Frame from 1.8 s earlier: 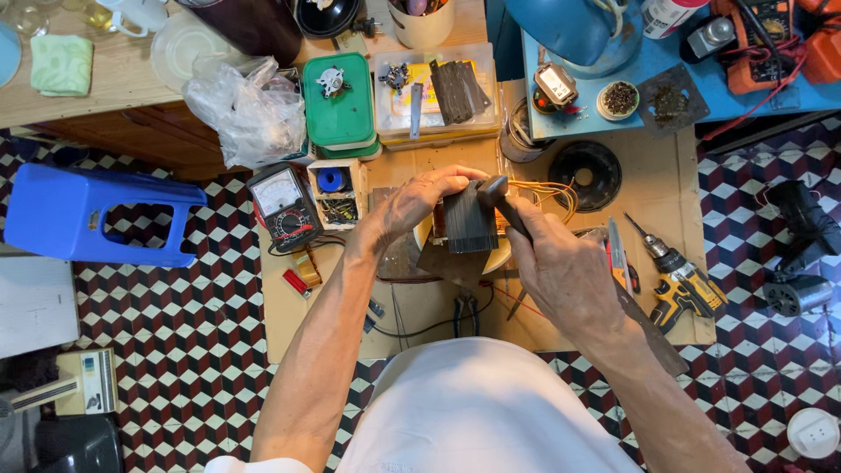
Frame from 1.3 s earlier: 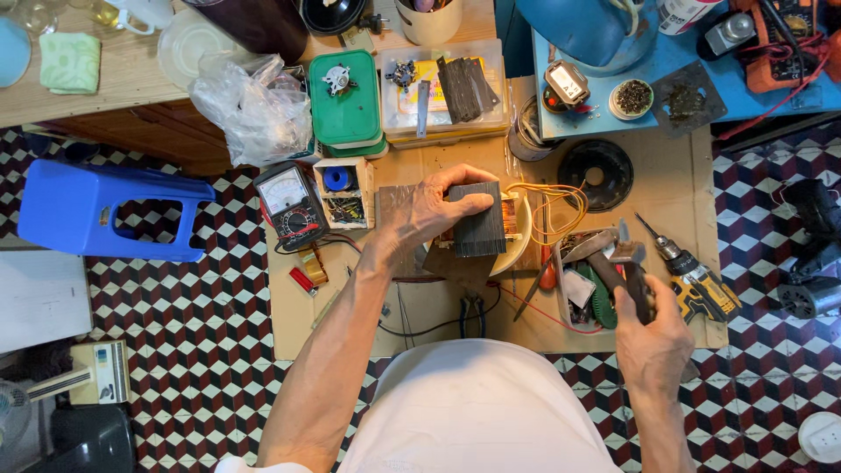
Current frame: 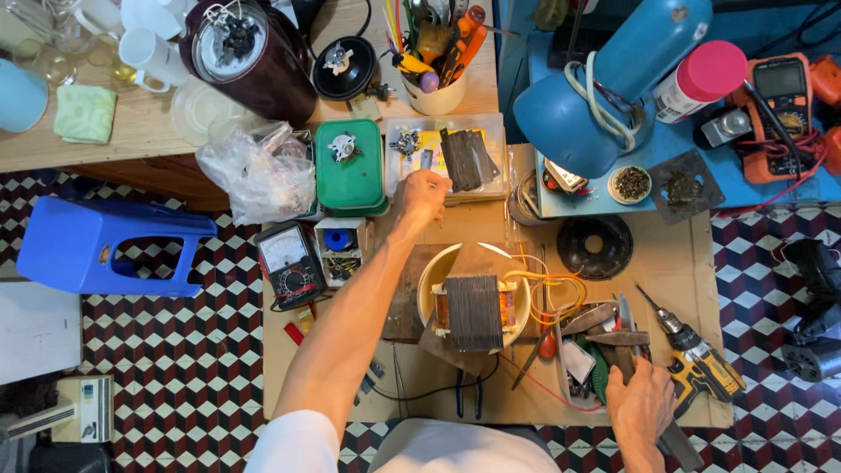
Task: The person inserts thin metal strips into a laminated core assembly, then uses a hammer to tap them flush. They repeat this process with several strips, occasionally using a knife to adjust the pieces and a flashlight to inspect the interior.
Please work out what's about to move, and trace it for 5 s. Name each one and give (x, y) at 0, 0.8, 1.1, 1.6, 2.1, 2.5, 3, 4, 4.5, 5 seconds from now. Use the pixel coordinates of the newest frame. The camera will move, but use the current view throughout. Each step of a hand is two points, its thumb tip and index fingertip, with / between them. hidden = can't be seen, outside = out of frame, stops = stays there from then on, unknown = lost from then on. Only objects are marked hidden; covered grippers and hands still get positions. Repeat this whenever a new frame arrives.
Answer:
hammer with dark wooden handle: (626, 372) (612, 386) (616, 385) (619, 390) (620, 388) (621, 388) (617, 362) stops
laminated transformer core with copper coil: (473, 311) (473, 311) (473, 311) (473, 311) (473, 311) (473, 311) (473, 311) (482, 282) (482, 279) (474, 281)
thin metal strip: (426, 160) (426, 160) (426, 160) (425, 172) (427, 173) (429, 178) (449, 243) (541, 277) (535, 277) (511, 277)
left hand: (451, 180)/(444, 186) (455, 200)/(440, 181) (457, 199)/(448, 180) (442, 189)/(438, 189) (431, 192)/(421, 192) (421, 185)/(420, 188) (418, 259)/(426, 258) (501, 299)/(485, 244) (504, 300)/(480, 238) (482, 279)/(486, 236)
right hand: (612, 371)/(638, 359) (616, 391)/(640, 382) (617, 402)/(643, 392) (616, 414)/(640, 404) (616, 420)/(640, 412) (613, 422)/(636, 413) (609, 387)/(590, 381) (537, 261)/(540, 253) (535, 260)/(541, 252) (497, 242)/(509, 249)

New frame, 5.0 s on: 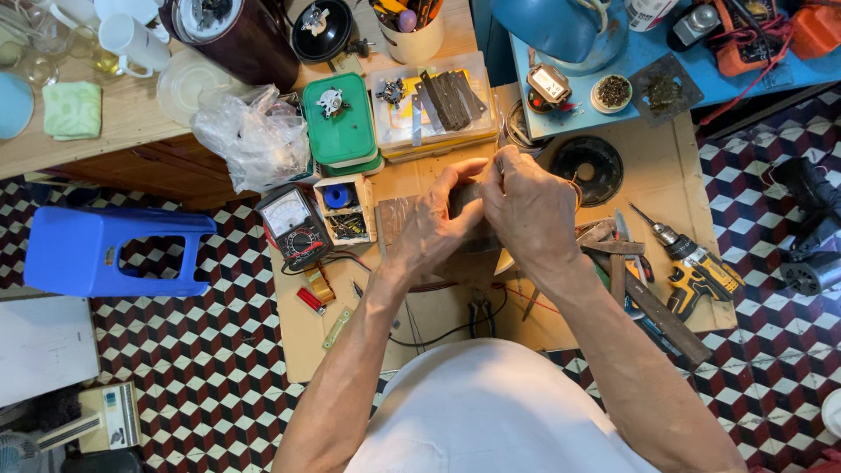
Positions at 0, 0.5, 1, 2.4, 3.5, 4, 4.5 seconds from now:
hammer with dark wooden handle: (618, 282) (618, 282) (618, 282) (616, 280) (540, 196) (575, 206) (574, 211)
thin metal strip: (508, 181) (492, 183) (490, 183) hidden hidden hidden hidden
left hand: (480, 204)/(478, 164) (470, 183)/(490, 177) (465, 180)/(489, 174) (494, 197)/(485, 163) (492, 189)/(480, 174) (490, 178)/(483, 157) (494, 190)/(484, 168)
right hand: (490, 161)/(502, 168) (494, 163)/(519, 180) (494, 163)/(515, 184) (605, 290)/(623, 280) (539, 214)/(544, 173) (564, 223)/(578, 181) (564, 230)/(576, 186)

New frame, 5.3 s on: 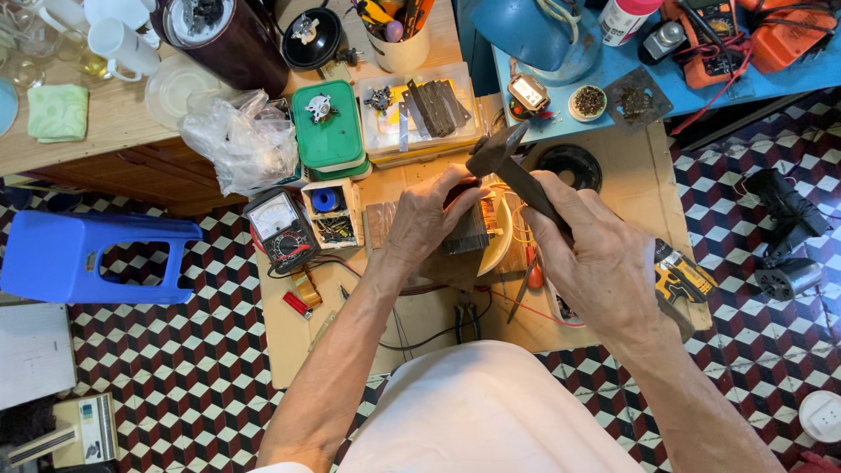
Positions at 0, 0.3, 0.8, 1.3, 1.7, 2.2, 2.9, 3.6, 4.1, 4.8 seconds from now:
hammer with dark wooden handle: (534, 194) (540, 188) (528, 207) (526, 205) (523, 209) (524, 204) (519, 208) (513, 206) (509, 208) (505, 212)
left hand: (483, 194)/(471, 176) (487, 222)/(472, 164) (487, 228)/(481, 188) (486, 228)/(478, 188) (486, 227)/(479, 187) (486, 228)/(477, 189) (485, 227)/(480, 190) (484, 227)/(476, 189) (483, 228)/(476, 191) (467, 245)/(447, 192)
right hand: (529, 216)/(531, 179) (530, 210)/(535, 173) (525, 219)/(529, 185) (521, 222)/(521, 190) (519, 224)/(522, 194) (520, 222)/(524, 191) (518, 228)/(521, 202) (512, 222)/(516, 199) (510, 225)/(516, 204) (499, 227)/(504, 203)

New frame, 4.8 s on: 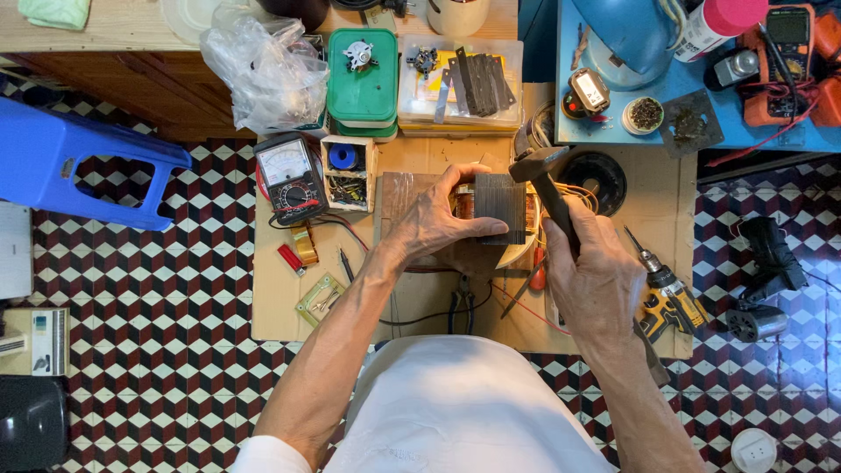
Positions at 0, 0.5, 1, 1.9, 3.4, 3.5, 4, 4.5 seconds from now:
hammer with dark wooden handle: (557, 208) (531, 208) (503, 208) (521, 224) (585, 217) (592, 223) (666, 305) (624, 293)
left hand: (503, 233)/(489, 170) (503, 231)/(490, 180) (503, 232)/(486, 178) (491, 267)/(482, 166) (489, 258)/(476, 172) (488, 258)/(478, 173) (506, 246)/(487, 167) (519, 206)/(520, 180)
right hand: (547, 223)/(559, 198) (538, 223)/(547, 197) (520, 226)/(530, 199) (525, 239)/(536, 213) (548, 238)/(561, 215) (550, 242)/(564, 220) (633, 318)/(651, 308) (605, 311)/(625, 303)

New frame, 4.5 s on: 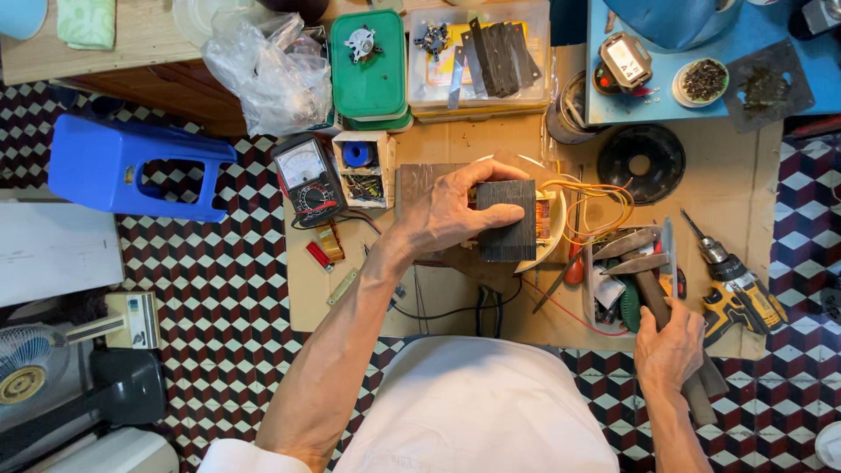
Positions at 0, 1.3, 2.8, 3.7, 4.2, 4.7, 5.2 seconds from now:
hammer with dark wooden handle: (654, 302) (640, 306) (648, 331) stops
laminated transformer core with copper coil: (506, 219) (505, 227) (487, 229) (499, 219) (503, 223) stops
black flashlight with white label: (622, 64) (622, 64) (589, 84) (613, 249) (605, 241) stops
left hand: (516, 216)/(521, 183) (512, 206)/(517, 191) (464, 178)/(479, 163) (492, 159)/(515, 171) (495, 163)/(510, 172) (497, 184)/(514, 169) (508, 214)/(508, 183)
right hand: (642, 310)/(666, 302) (630, 316)/(650, 310) (568, 99)/(604, 66) (560, 258)/(640, 209) (548, 248)/(630, 198) (546, 247)/(633, 195) (554, 240)/(637, 191)

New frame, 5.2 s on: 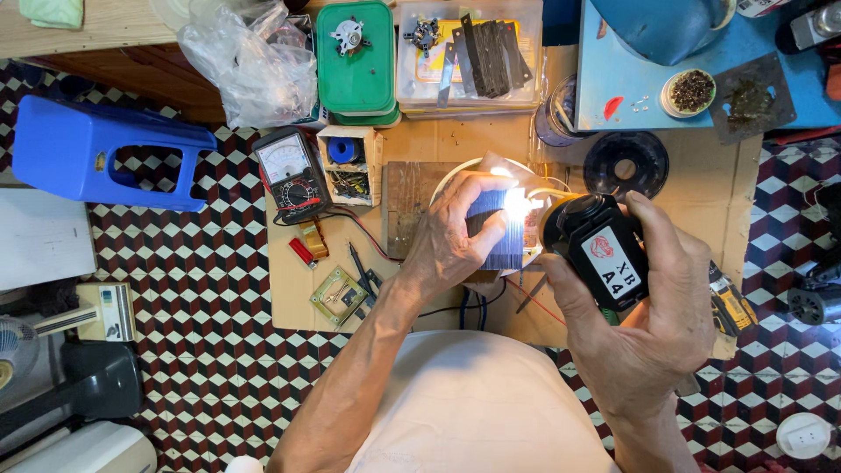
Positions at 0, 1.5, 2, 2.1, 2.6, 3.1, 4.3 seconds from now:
laminated transformer core with copper coil: (497, 229) (499, 226) (500, 221) (499, 220) (494, 217) (491, 218) (484, 212)
black flashlight with white label: (598, 252) (586, 301) (586, 304) (588, 306) (784, 312) (716, 326) (795, 67)
left hand: (500, 217)/(501, 185) (511, 212)/(504, 185) (514, 208)/(505, 181) (513, 207)/(504, 182) (512, 195)/(502, 177) (505, 192)/(494, 175) (497, 188)/(484, 171)
right hand: (545, 254)/(633, 211) (553, 313)/(614, 268) (557, 319)/(611, 274) (559, 319)/(613, 274) (737, 316)/(840, 310) (707, 327)/(749, 319) (766, 79)/outside

